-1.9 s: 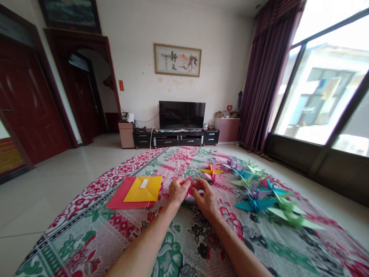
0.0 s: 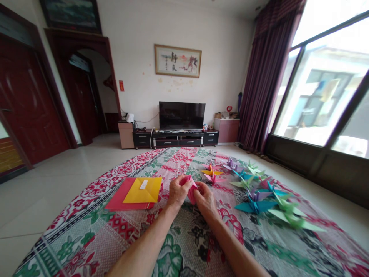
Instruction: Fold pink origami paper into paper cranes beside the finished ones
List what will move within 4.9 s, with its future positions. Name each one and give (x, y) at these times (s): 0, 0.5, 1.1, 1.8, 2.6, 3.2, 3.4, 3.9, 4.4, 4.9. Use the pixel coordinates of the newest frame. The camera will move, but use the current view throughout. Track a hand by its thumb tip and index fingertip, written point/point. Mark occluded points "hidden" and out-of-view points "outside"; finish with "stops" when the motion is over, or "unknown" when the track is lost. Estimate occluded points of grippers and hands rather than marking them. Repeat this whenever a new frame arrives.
pink folded origami paper: (191, 189) (188, 186) (193, 185) (200, 185) (206, 185) (204, 187) (201, 189) (196, 194) stops
left hand: (191, 180)/(190, 178) (189, 178)/(188, 179) (188, 182)/(187, 178) (193, 186)/(197, 182) (202, 190)/(206, 190) (197, 187)/(199, 187) (193, 181)/(195, 179) (194, 181)/(194, 182) (190, 182)/(192, 182) (190, 181)/(193, 181)
right hand: (194, 189)/(193, 183) (197, 183)/(193, 180) (197, 186)/(200, 178) (203, 181)/(203, 179) (206, 183)/(207, 182) (201, 184)/(201, 182) (197, 185)/(198, 180) (191, 191)/(191, 182) (190, 193)/(190, 184) (190, 194)/(189, 186)

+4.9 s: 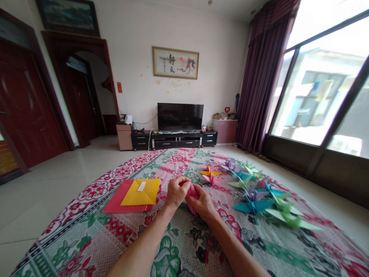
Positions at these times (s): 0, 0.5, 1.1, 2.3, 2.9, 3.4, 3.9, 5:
left hand: (188, 182)/(191, 182) (186, 180)/(191, 182) (189, 183)/(192, 186) (188, 182)/(187, 189) (190, 186)/(191, 189) (191, 186)/(192, 187) (189, 189)/(192, 187) (192, 187)/(190, 185)

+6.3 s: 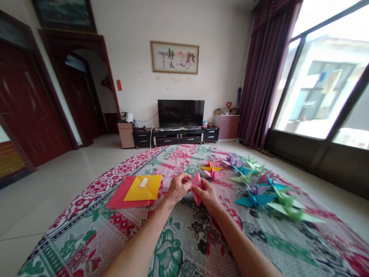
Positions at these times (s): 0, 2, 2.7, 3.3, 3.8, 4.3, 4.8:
pink folded origami paper: (197, 189) (201, 187) (200, 181) (189, 189) stops
left hand: (191, 184)/(192, 180) (201, 192)/(202, 187) (199, 185)/(200, 187) (190, 180)/(190, 172) (189, 179)/(191, 179) (191, 181)/(193, 178) (190, 182)/(193, 180)
right hand: (192, 185)/(192, 181) (202, 180)/(200, 174) (200, 179)/(206, 168) (192, 186)/(189, 186) (192, 185)/(191, 183) stops

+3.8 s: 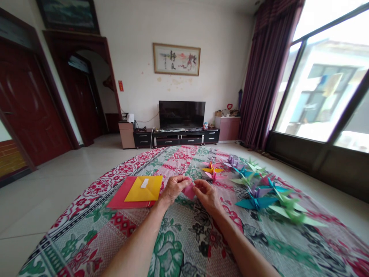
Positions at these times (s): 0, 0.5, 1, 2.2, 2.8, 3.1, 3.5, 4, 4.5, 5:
pink folded origami paper: (189, 191) (190, 191) (191, 193) (195, 190) (193, 186) (195, 184) (198, 183) (197, 182) (195, 182) (194, 181)
right hand: (193, 187)/(193, 184) (193, 186)/(192, 182) (194, 186)/(191, 183) (196, 186)/(192, 187) (194, 186)/(193, 181) (196, 185)/(196, 181) (199, 184)/(198, 181) (200, 185)/(198, 182) (205, 180)/(199, 178) (202, 183)/(198, 179)

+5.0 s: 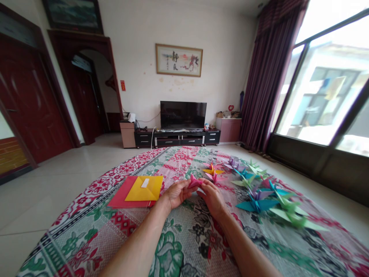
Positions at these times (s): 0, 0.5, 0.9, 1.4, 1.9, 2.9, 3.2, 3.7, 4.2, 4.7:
pink folded origami paper: (194, 182) (200, 187) (198, 188) (195, 187) (195, 190) (196, 187) (195, 187) (194, 185) (192, 185) (193, 188)
left hand: (190, 180)/(194, 181) (198, 189)/(199, 186) (199, 188)/(199, 187) (196, 183)/(196, 185) (195, 185)/(195, 191) (195, 181)/(193, 190) (193, 181)/(191, 190) (191, 180)/(192, 186) (192, 180)/(195, 177) (193, 176)/(197, 178)
right hand: (202, 184)/(199, 180) (200, 187)/(199, 182) (196, 187)/(196, 182) (198, 185)/(197, 183) (197, 186)/(197, 184) (200, 183)/(200, 184) (200, 184)/(199, 184) (197, 185)/(194, 180) (195, 188)/(192, 178) (194, 190)/(191, 177)

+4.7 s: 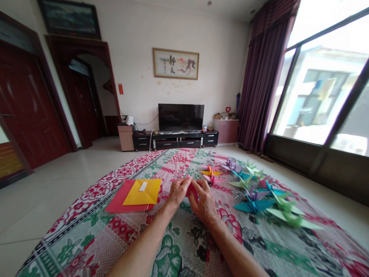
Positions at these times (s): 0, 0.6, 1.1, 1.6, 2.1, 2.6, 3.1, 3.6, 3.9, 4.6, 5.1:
pink folded origami paper: (191, 190) (192, 185) (195, 185) (198, 182) (199, 185) (200, 186) (199, 187) (198, 188) (198, 187) (198, 189) (194, 184)
left hand: (190, 178)/(195, 180) (185, 174)/(190, 173) (189, 180)/(191, 180) (194, 186)/(194, 187) (197, 190)/(196, 190) (197, 190)/(197, 191) (195, 190)/(194, 191) (195, 191)/(194, 192) (195, 191)/(194, 190) (196, 186)/(199, 185) (189, 180)/(192, 182)
right hand: (192, 192)/(189, 179) (192, 185)/(191, 182) (200, 184)/(200, 180) (200, 182)/(203, 175) (200, 183)/(201, 180) (200, 183)/(200, 181) (199, 184)/(198, 182) (197, 187)/(198, 187) (198, 187)/(198, 187) (197, 186)/(197, 183) (193, 187)/(192, 183)

